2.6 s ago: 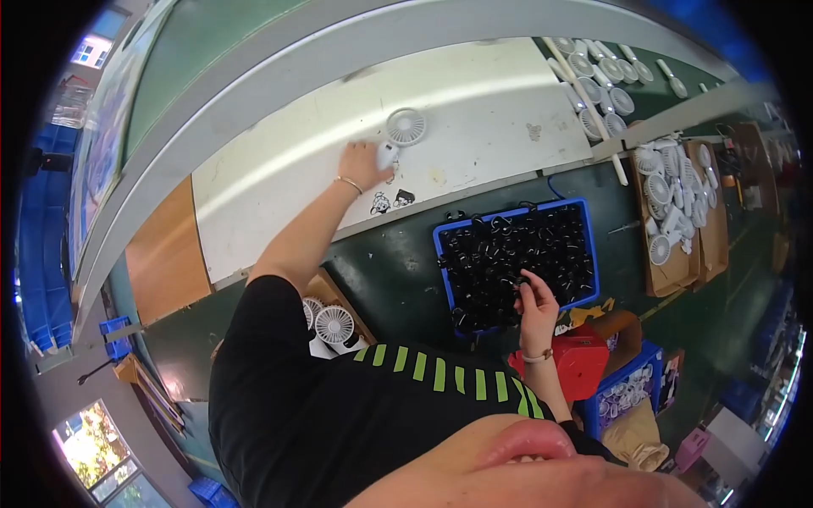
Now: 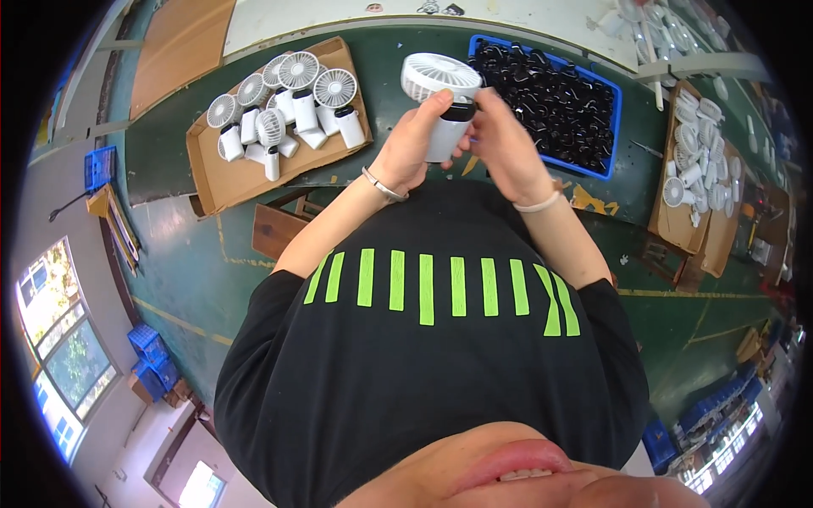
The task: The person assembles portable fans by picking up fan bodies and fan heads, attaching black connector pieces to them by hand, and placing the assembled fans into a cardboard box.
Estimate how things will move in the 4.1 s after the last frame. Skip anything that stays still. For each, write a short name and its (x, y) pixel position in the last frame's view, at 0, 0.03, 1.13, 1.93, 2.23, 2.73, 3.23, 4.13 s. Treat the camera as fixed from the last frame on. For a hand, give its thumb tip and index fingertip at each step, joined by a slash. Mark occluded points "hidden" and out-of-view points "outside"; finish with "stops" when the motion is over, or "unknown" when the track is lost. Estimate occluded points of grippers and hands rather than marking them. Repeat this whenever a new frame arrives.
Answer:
white handheld fan: (442, 102) (438, 100) (474, 84) (429, 84) (253, 107) (247, 127) (264, 103) (244, 113)
black connector piece: (459, 112) (454, 111) (489, 91) (406, 99) (237, 123) (243, 116) (249, 111) hidden
left hand: (439, 89)/(466, 123) (438, 87)/(466, 121) (475, 62)/(500, 108) (394, 90)/(398, 96) (256, 120)/(234, 121) (236, 154)/(217, 153) (253, 117)/(222, 124) (603, 31)/(590, 27)
right hand: (480, 99)/(459, 105) (479, 98)/(460, 107) (508, 78)/(504, 115) (437, 75)/(439, 62) (387, 125)/(389, 128) (345, 133)/(367, 116) (442, 74)/(447, 75) (637, 147)/(635, 143)

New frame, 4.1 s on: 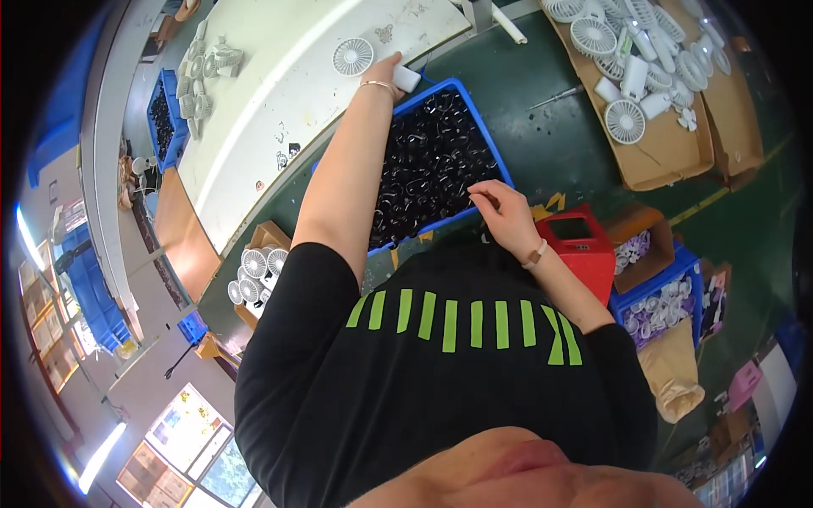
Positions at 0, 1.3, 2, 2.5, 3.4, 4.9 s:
white handheld fan: (371, 63) (291, 249) (275, 271) (297, 278) (305, 291) (295, 280)
left hand: (395, 56)/(389, 60) (317, 289)/(293, 250) (308, 307)/(281, 278) (321, 303)/(290, 286) (271, 304)/(321, 307) (334, 300)/(323, 291)
right hand: (475, 198)/(473, 193) (302, 275)/(300, 267) (291, 306)/(294, 305) (288, 281)/(284, 243) (290, 251)/(287, 241) (308, 317)/(300, 314)

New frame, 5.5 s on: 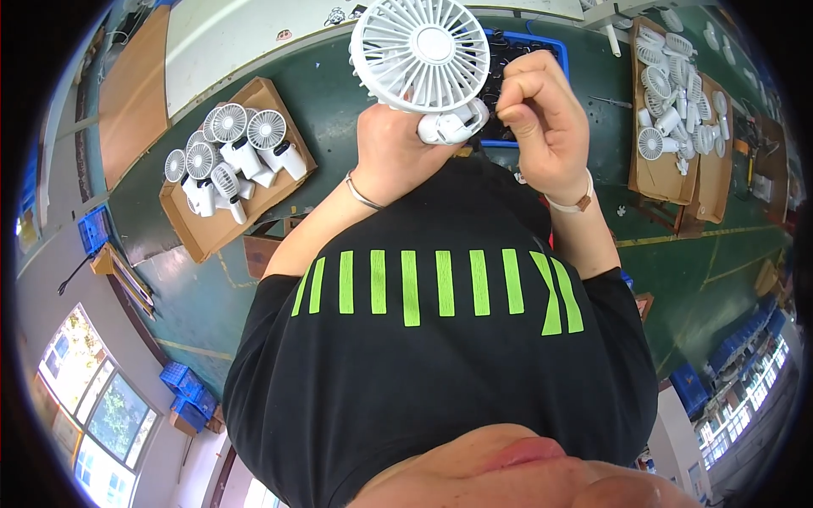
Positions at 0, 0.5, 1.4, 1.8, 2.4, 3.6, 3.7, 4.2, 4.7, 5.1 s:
white handheld fan: (432, 76) (417, 67) (430, 85) (429, 92) (479, 81) (392, 81) (404, 72) (439, 111) (419, 101) (428, 81)
black connector piece: hidden hidden hidden hidden hidden (477, 86) (492, 67) (438, 51) (421, 107) (433, 102)
left hand: (465, 126)/(454, 103) (477, 131)/(460, 117) (459, 129)/(475, 133) (420, 139)/(467, 157) (505, 162)/(501, 113) (334, 60)/(385, 86) (358, 69)/(413, 71) (458, 178)/(464, 157) (380, 103)/(433, 136) (392, 98)/(448, 126)
right hand: (499, 105)/(501, 105) (529, 86)/(519, 95) (477, 79)/(485, 82) (625, 82)/(623, 82) (568, 158)/(559, 166) (472, 78)/(470, 74) (488, 61)/(485, 54) (448, 60)/(430, 41) (466, 126)/(455, 92) (434, 95)/(409, 88)

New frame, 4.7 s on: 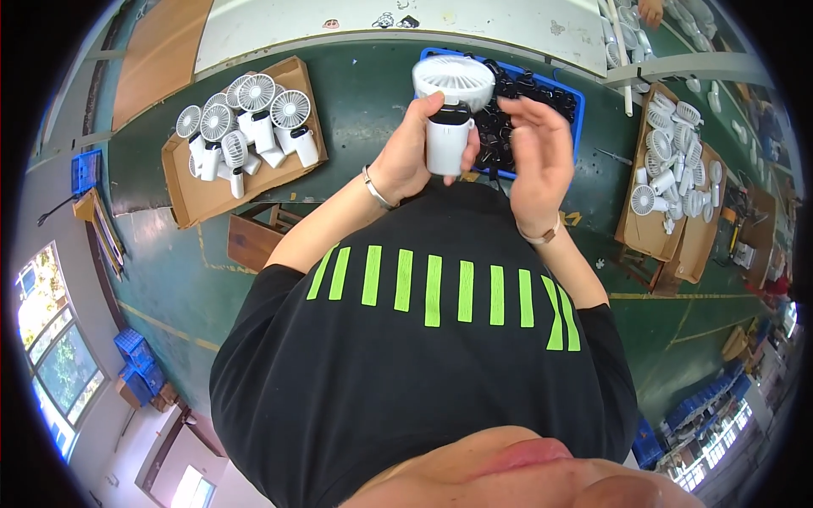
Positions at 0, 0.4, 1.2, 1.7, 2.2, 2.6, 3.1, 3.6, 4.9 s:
white handheld fan: (451, 108) (461, 93) (465, 107) (468, 81) (234, 134) (193, 174) (295, 8) stops
shallow cardboard box: (243, 144) (243, 144) (243, 144) (243, 144) (243, 144) (243, 144) (250, 167) (248, 169) (383, 13)
black connector piece: (451, 114) (459, 113) (453, 124) (459, 99) (239, 139) (262, 77) (298, 10) stops
left hand: (438, 90)/(475, 133) (450, 89)/(490, 127) (452, 101)/(485, 130) (465, 128)/(456, 101) (223, 153)/(220, 164) (194, 168)/(194, 180) (222, 209)/(215, 228) (226, 218)/(229, 219) (397, 34)/(408, 43)
right hand: (508, 129)/(507, 98) (483, 98)/(460, 87) (495, 89)/(492, 67) (480, 108)/(484, 99) (463, 143)/(466, 136) (442, 107)/(445, 98) (328, 92)/(322, 73) (290, 102)/(294, 100) outside

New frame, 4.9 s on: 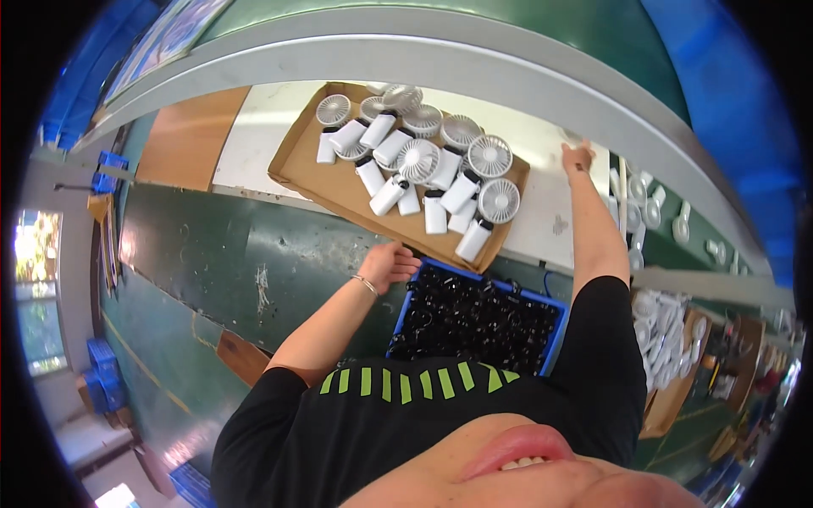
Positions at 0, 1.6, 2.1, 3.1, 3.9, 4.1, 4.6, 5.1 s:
white handheld fan: (574, 137) (396, 338) (383, 355) (414, 328) (397, 349) (417, 358) (427, 360) (354, 210)
black connector piece: hidden hidden (417, 288) (401, 410) (375, 421) (392, 408) (405, 399) (350, 238)
left hand: (401, 242)/(410, 253) (386, 381)/(399, 362) (350, 372)/(376, 394) (410, 405)/(406, 381) (370, 408)/(390, 406) (376, 392)/(410, 406) (398, 374)/(429, 405) (361, 253)/(342, 239)
right hand: (560, 145)/(578, 141) (476, 336)/(487, 306) (417, 294)/(419, 281) (417, 410)/(418, 397) (390, 409)/(378, 406) (404, 397)/(394, 385) (431, 388)/(464, 348) (453, 357)/(460, 345)

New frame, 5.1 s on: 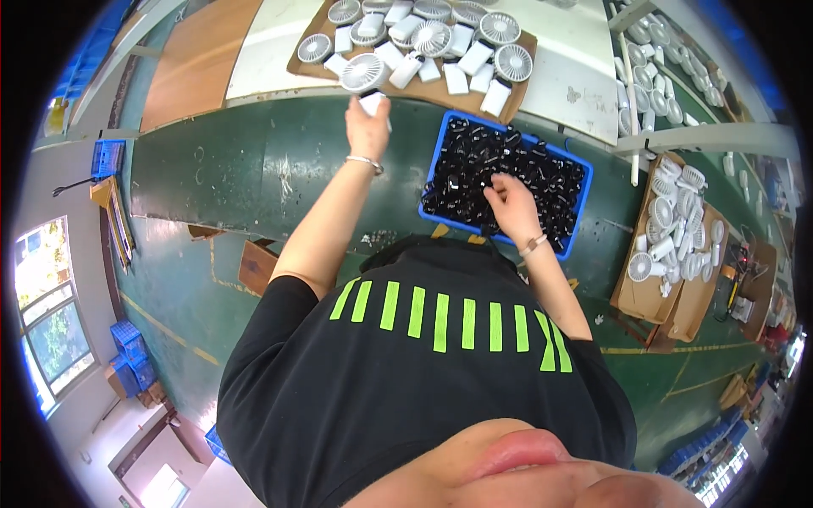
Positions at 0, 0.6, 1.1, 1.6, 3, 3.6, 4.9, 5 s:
white handheld fan: (367, 85) (319, 76) (230, 203) stops
white handheld fan: hidden hidden hidden hidden (419, 230) (498, 162) (392, 180) (386, 185)
shallow cardboard box: (413, 57) (416, 56) (359, 104) (285, 179) (284, 160) stops
black connector piece: (370, 94) (282, 156) (229, 206) stops
black connector piece: hidden hidden hidden hidden hidden (561, 177) (401, 197) (392, 192)
left hand: (384, 99)/(362, 97) (382, 94)/(365, 90) (343, 164)/(345, 161) (245, 224)/(247, 220) (401, 222)/(418, 235) (506, 221)/(506, 193) (386, 182)/(409, 199) (376, 175)/(405, 195)
right hand: (487, 190)/(492, 179) (519, 110)/(527, 106) (477, 85)/(471, 74) (376, 87)/(376, 85) (484, 154)/(486, 152) (550, 180)/(558, 175) (410, 179)/(398, 185) (405, 178)/(383, 186)

